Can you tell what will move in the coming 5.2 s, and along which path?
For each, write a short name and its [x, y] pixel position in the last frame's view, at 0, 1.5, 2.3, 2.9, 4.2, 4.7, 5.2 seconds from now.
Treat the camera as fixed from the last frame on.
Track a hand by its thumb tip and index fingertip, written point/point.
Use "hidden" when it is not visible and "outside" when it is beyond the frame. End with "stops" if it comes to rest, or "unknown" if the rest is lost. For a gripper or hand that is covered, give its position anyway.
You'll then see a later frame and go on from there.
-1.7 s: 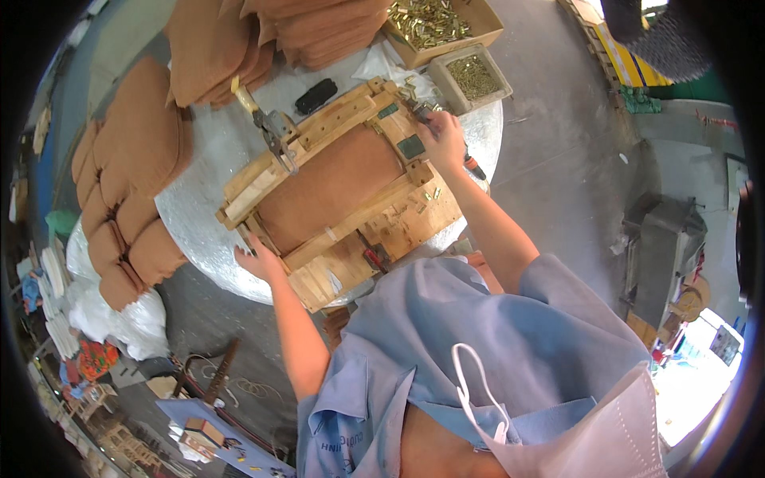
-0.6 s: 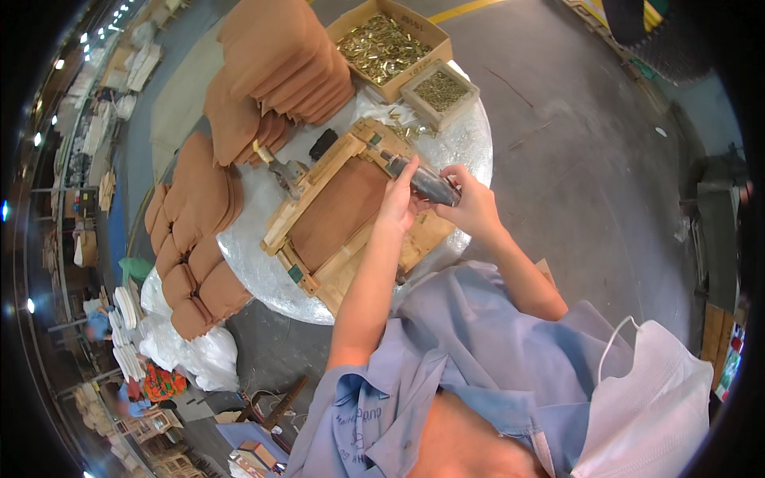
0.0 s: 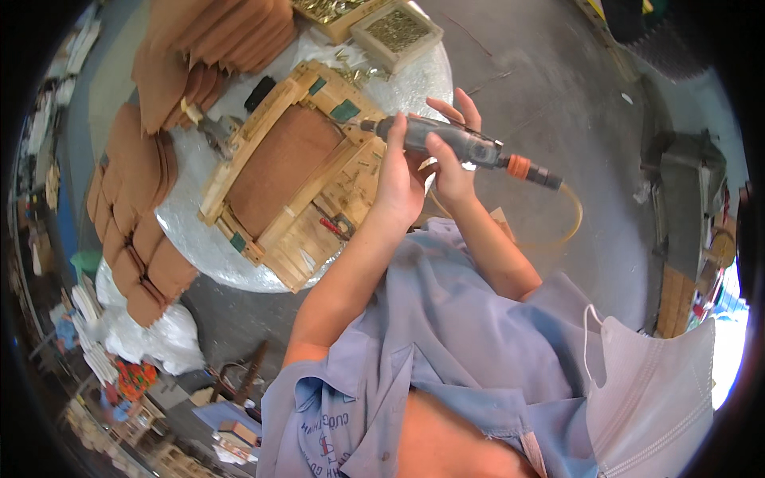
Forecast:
gray pneumatic screwdriver with orange collar and yellow hose: [448, 141] [428, 168] [422, 157] [426, 161] [443, 158] [443, 146] [435, 131]
left hand: [393, 119]/[424, 125] [323, 167]/[339, 189] [253, 236]/[263, 209] [285, 210]/[297, 210] [329, 184]/[337, 184] [340, 189]/[345, 189] [325, 176]/[342, 180]
right hand: [426, 140]/[451, 97] [408, 170]/[416, 138] [393, 165]/[400, 140] [396, 167]/[405, 143] [429, 157]/[430, 132] [430, 152]/[428, 125] [422, 143]/[420, 109]

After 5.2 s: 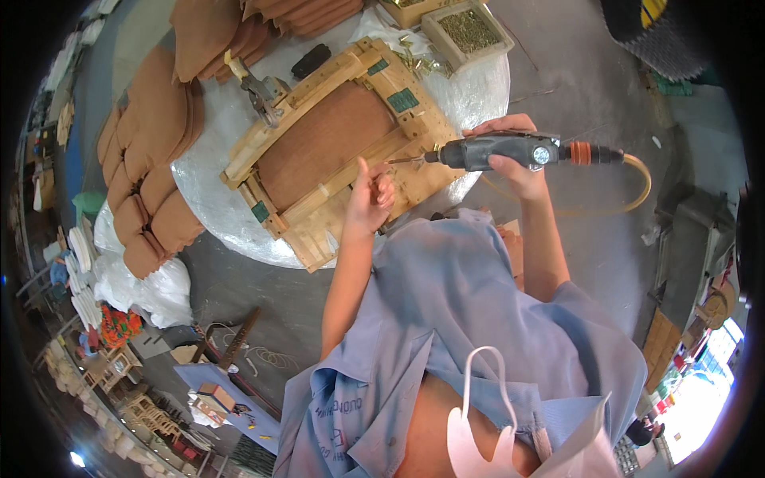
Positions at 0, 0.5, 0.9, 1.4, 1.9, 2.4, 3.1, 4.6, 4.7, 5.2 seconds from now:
gray pneumatic screwdriver with orange collar and yellow hose: [504, 152] [462, 86] [431, 67] [408, 73] [362, 29] [380, 37] [471, 157] [518, 178] [512, 170] [459, 97]
left hand: [369, 164]/[387, 171] [372, 118]/[373, 102] [373, 120]/[377, 93] [379, 119]/[379, 95] [380, 117]/[381, 96] [371, 115]/[371, 97] [331, 162]/[365, 140] [378, 181]/[386, 181] [376, 177]/[385, 178] [321, 150]/[328, 164]
right hand: [489, 160]/[493, 125] [435, 88]/[451, 57] [402, 77]/[412, 46] [384, 81]/[386, 55] [344, 54]/[345, 34] [361, 57]/[361, 33] [445, 167]/[453, 122] [501, 182]/[507, 140] [495, 174]/[501, 133] [429, 104]/[435, 68]

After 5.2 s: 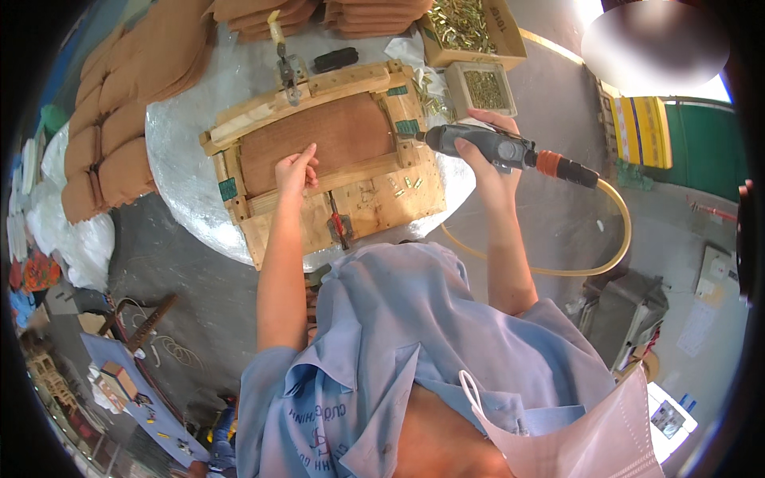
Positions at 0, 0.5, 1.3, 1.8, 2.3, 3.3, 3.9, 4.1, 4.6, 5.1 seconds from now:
gray pneumatic screwdriver with orange collar and yellow hose: [485, 146] [444, 93] [436, 71] [427, 71] [429, 117] [446, 108] [439, 111] [438, 110] [430, 106] [423, 102]
right hand: [458, 142]/[475, 115] [420, 91]/[433, 70] [409, 73]/[422, 57] [400, 79]/[411, 61] [404, 117]/[417, 94] [420, 106]/[433, 85] [413, 110]/[424, 89] [412, 110]/[422, 87] unknown

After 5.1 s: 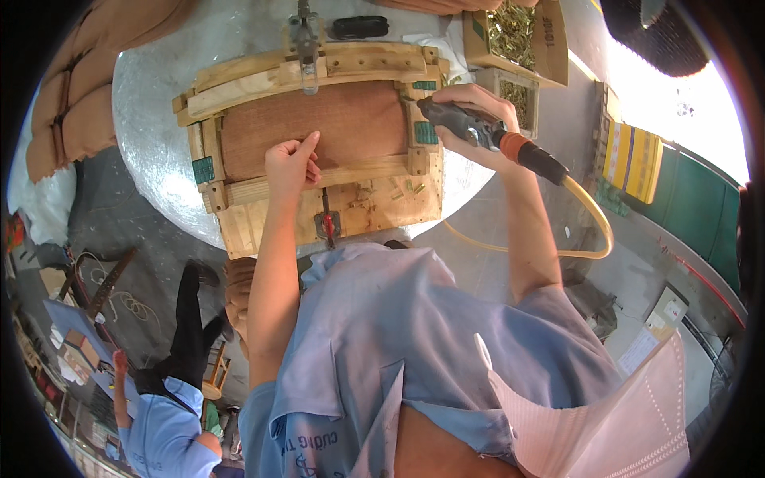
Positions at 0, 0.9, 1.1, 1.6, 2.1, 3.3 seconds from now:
gray pneumatic screwdriver with orange collar and yellow hose: [466, 125] [466, 120] [479, 107] [496, 111] [455, 263] [351, 315]
left hand: [318, 133]/[312, 158] [320, 134]/[314, 162] [319, 135]/[313, 163] [320, 132]/[317, 157] [280, 178]/[329, 172] [252, 225]/[263, 219]
right hand: [446, 129]/[441, 101] [430, 118]/[442, 89] [438, 107]/[451, 81] [464, 110]/[484, 81] [434, 261]/[464, 220] [333, 317]/[377, 282]

